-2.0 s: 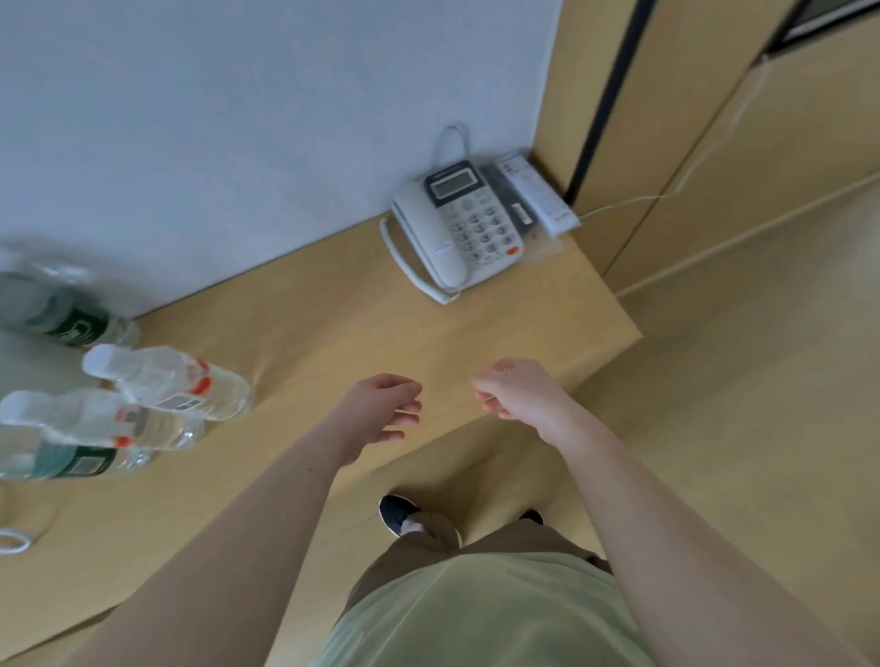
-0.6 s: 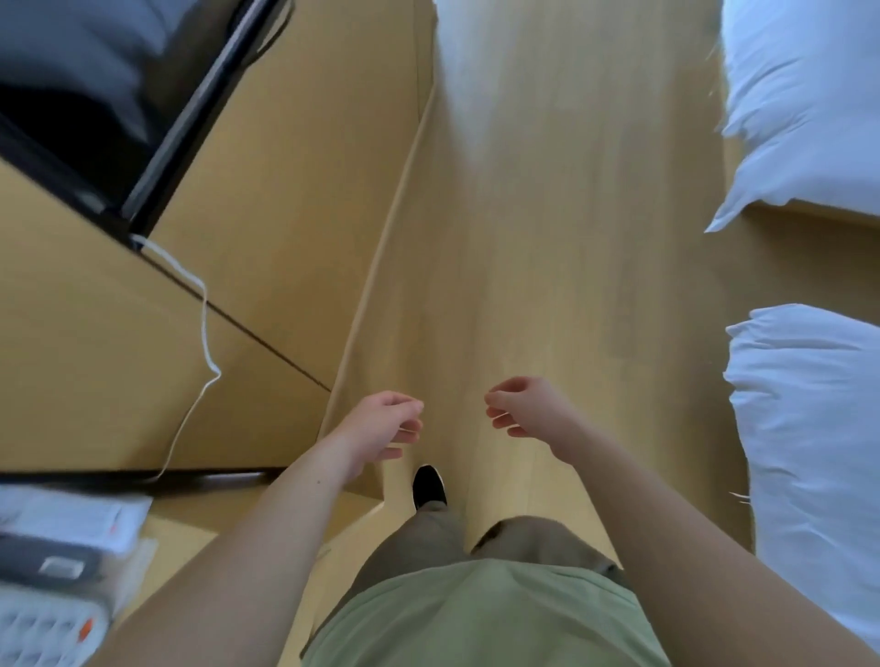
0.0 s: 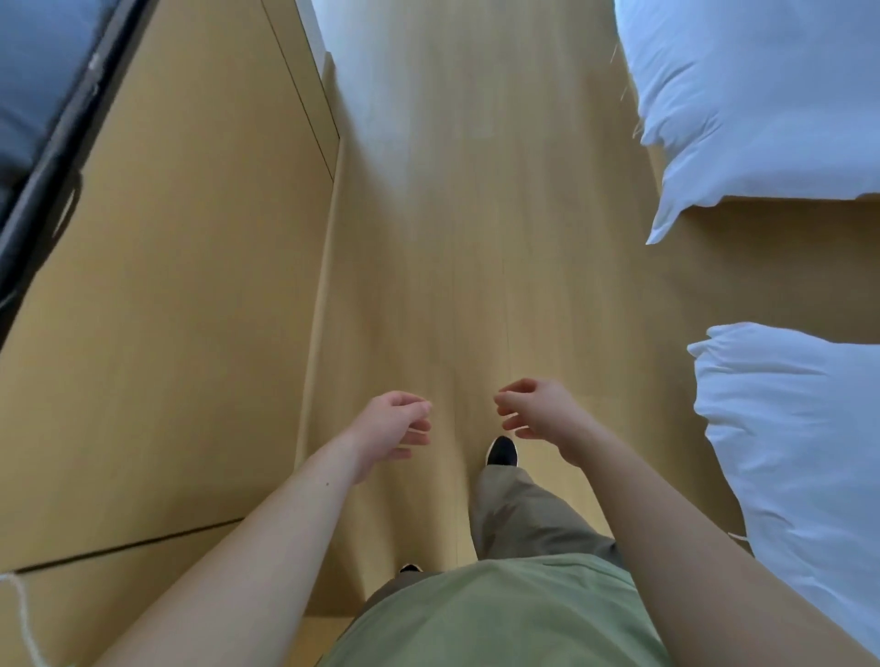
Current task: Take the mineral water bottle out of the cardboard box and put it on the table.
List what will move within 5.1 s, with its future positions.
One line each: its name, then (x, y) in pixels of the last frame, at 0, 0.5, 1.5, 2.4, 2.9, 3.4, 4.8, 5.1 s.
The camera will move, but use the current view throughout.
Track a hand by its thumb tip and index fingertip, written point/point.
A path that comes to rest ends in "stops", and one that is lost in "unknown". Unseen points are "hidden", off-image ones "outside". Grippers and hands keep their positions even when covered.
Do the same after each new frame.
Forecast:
left hand: (428, 404)/(430, 410) (485, 244)/(484, 253) (481, 36)/(480, 48) outside outside outside outside outside
right hand: (498, 398)/(497, 398) (536, 244)/(535, 251) (528, 34)/(526, 43) outside outside outside outside outside

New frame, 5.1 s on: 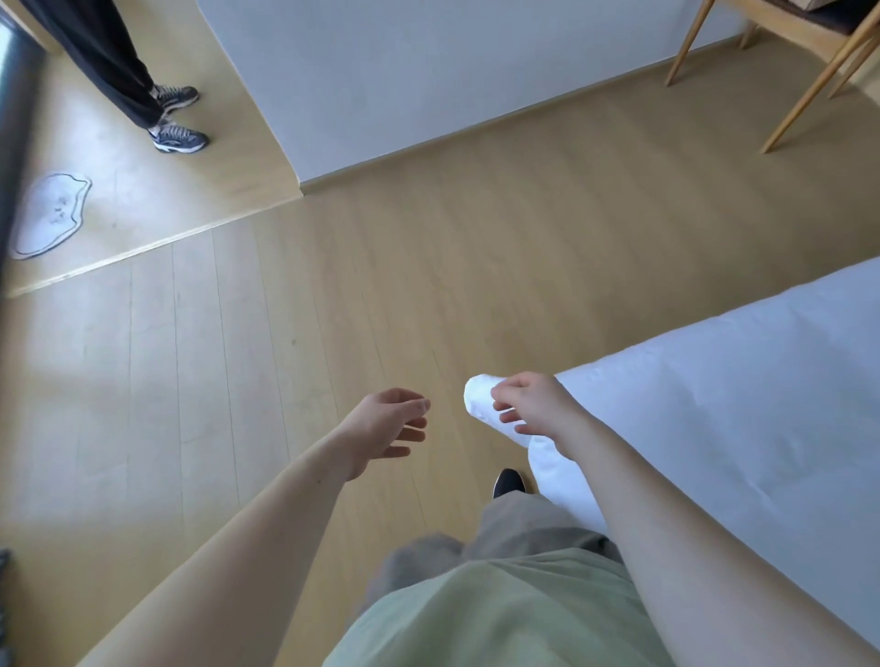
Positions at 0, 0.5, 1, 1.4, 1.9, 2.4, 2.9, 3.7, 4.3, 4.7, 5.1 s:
left hand: (427, 401)/(428, 405) (433, 271)/(432, 277) (443, 148)/(444, 155) (505, 78)/(504, 90) (605, 3)/(601, 15) outside outside outside outside outside outside
right hand: (500, 393)/(496, 399) (494, 270)/(493, 275) (494, 163)/(493, 170) (554, 107)/(551, 124) (637, 37)/(630, 53) outside outside outside outside outside outside

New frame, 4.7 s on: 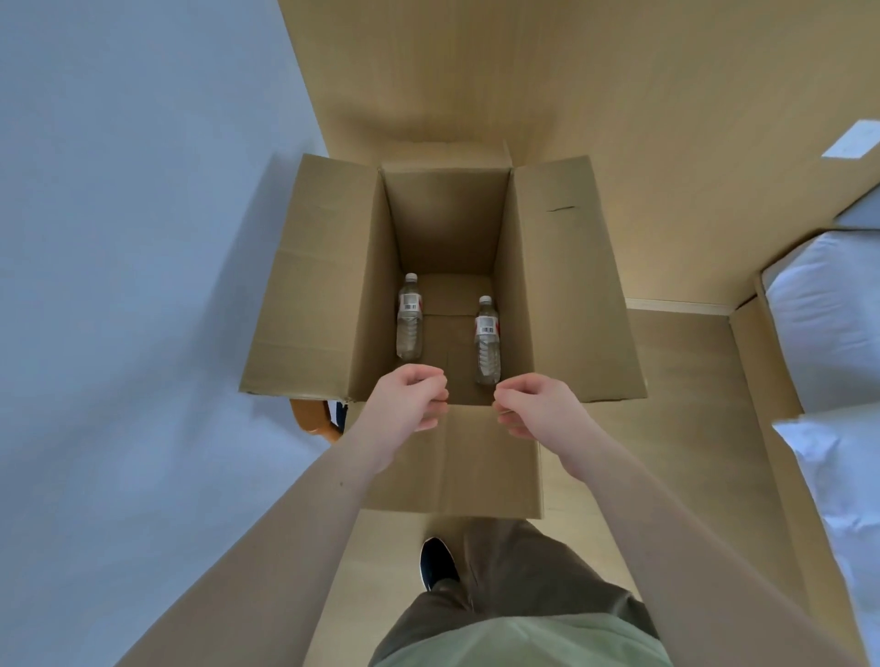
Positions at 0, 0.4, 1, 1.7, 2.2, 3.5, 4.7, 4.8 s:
clear water bottle with red and white label: (410, 319) (410, 319) (410, 319) (410, 319) (413, 309) (412, 303) (444, 308) (460, 308)
left hand: (439, 375)/(443, 370) (429, 321)/(432, 316) (426, 301)/(414, 298) (428, 302)/(395, 300) (429, 315)/(397, 309) (433, 299)/(401, 290) (477, 309)/(439, 280) (496, 313)/(459, 280)
right hand: (498, 390)/(494, 389) (485, 328)/(482, 326) (453, 304)/(454, 303) (444, 300)/(457, 307) (445, 308)/(450, 306) (450, 303)/(458, 300) (532, 330)/(530, 334) (555, 341)/(554, 347)

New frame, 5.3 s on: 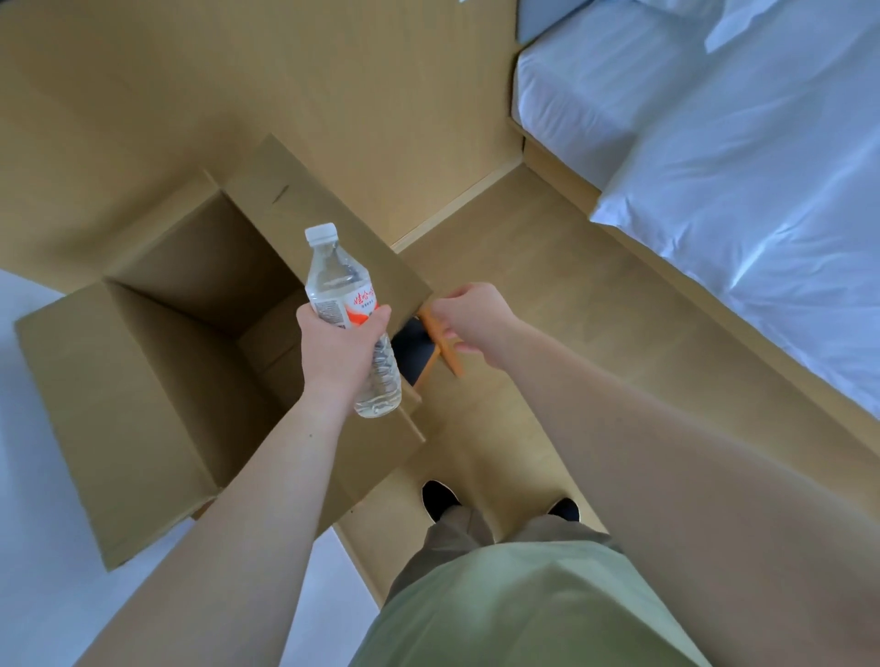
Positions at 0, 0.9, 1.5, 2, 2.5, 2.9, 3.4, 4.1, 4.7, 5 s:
clear water bottle with red and white label: (351, 322) (614, 338) (805, 352) outside outside outside outside outside outside outside
left hand: (387, 307)/(335, 300) (655, 342)/(614, 319) (843, 377)/(817, 331) outside outside outside outside outside unknown
right hand: (440, 316)/(441, 320) (722, 365)/(711, 363) outside outside outside outside outside outside outside unknown

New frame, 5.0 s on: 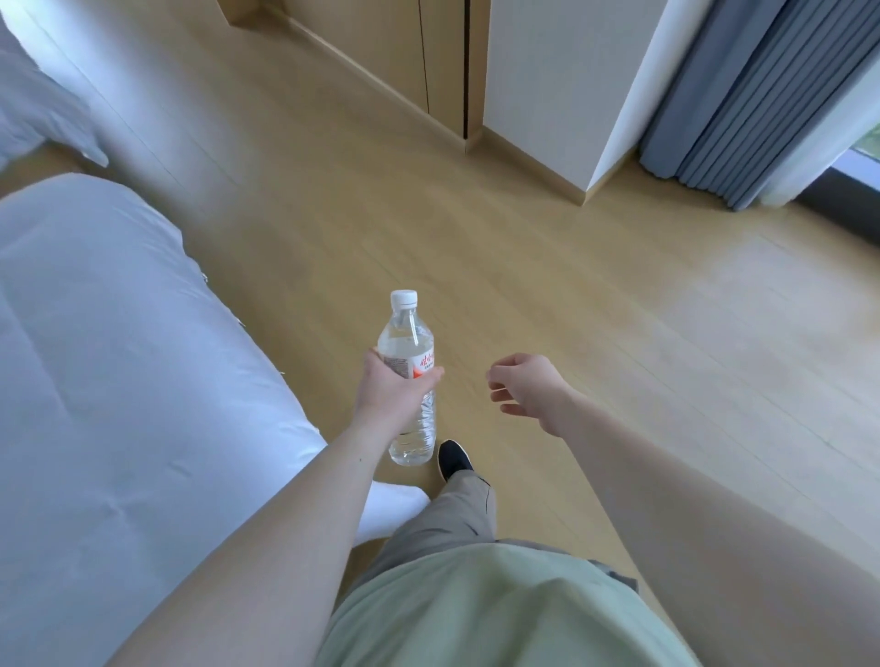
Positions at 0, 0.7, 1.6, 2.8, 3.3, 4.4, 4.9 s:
clear water bottle with red and white label: (408, 378) (368, 215) (337, 76) outside outside outside outside
left hand: (438, 367)/(397, 356) (389, 201)/(357, 204) (353, 62)/(327, 73) outside outside outside outside
right hand: (492, 377)/(490, 376) (430, 215)/(428, 217) (391, 78)/(389, 83) outside outside outside outside

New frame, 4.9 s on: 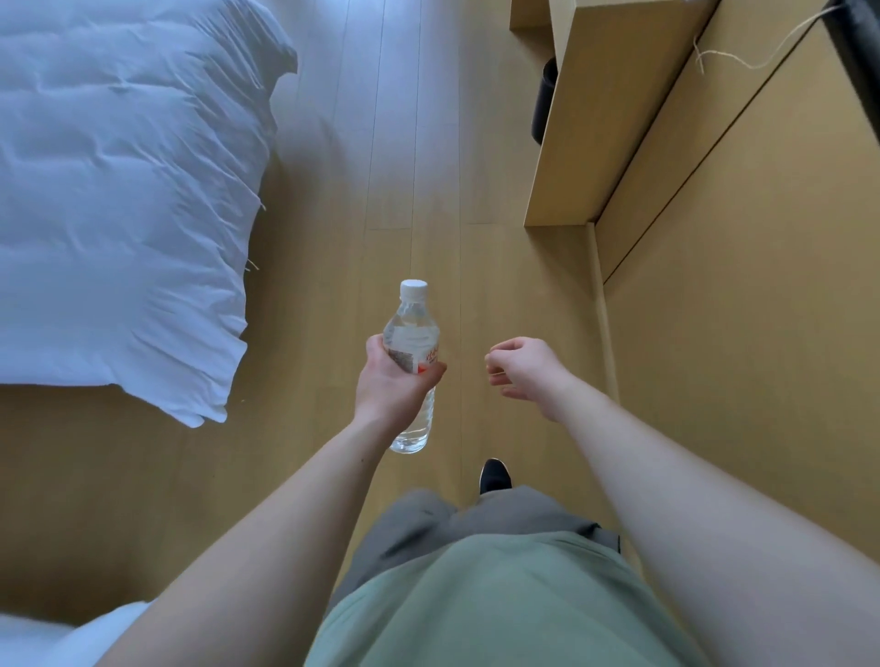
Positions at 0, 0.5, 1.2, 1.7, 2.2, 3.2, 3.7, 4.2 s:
clear water bottle with red and white label: (411, 367) (413, 216) (395, 77) outside outside outside outside outside
left hand: (436, 363)/(400, 341) (438, 212)/(407, 197) (416, 72)/(392, 63) outside outside outside outside outside
right hand: (492, 362)/(488, 356) (484, 225)/(480, 224) (455, 86)/(454, 87) outside outside outside outside outside

